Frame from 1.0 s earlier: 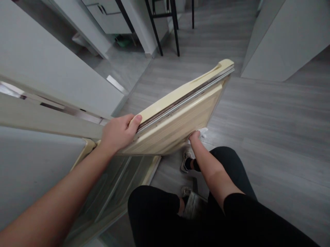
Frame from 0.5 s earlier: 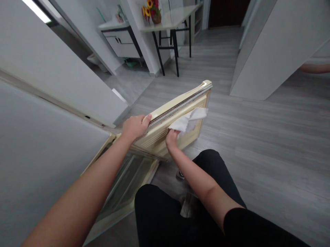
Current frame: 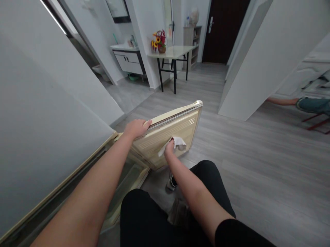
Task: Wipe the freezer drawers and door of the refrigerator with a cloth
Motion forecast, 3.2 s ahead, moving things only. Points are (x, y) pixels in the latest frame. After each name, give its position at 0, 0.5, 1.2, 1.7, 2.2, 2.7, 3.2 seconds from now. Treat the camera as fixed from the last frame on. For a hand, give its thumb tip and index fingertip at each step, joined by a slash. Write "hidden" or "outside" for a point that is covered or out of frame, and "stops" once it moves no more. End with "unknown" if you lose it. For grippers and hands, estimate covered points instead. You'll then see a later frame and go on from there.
cream freezer door: (165, 136) (166, 141) (166, 137) (174, 142) (181, 163) (178, 197) (159, 240)
white cloth: (174, 144) (204, 102) (193, 104) (203, 110) (213, 137) (203, 177) outside
left hand: (151, 121)/(146, 128) (153, 122)/(148, 128) (150, 126)/(145, 125) (153, 132)/(148, 126) (181, 232)/(179, 229) outside outside
right hand: (171, 136)/(166, 135) (196, 110)/(193, 109) (176, 108)/(182, 109) (184, 114)/(188, 113) (193, 142)/(198, 136) (187, 183)/(196, 170) outside/(157, 225)

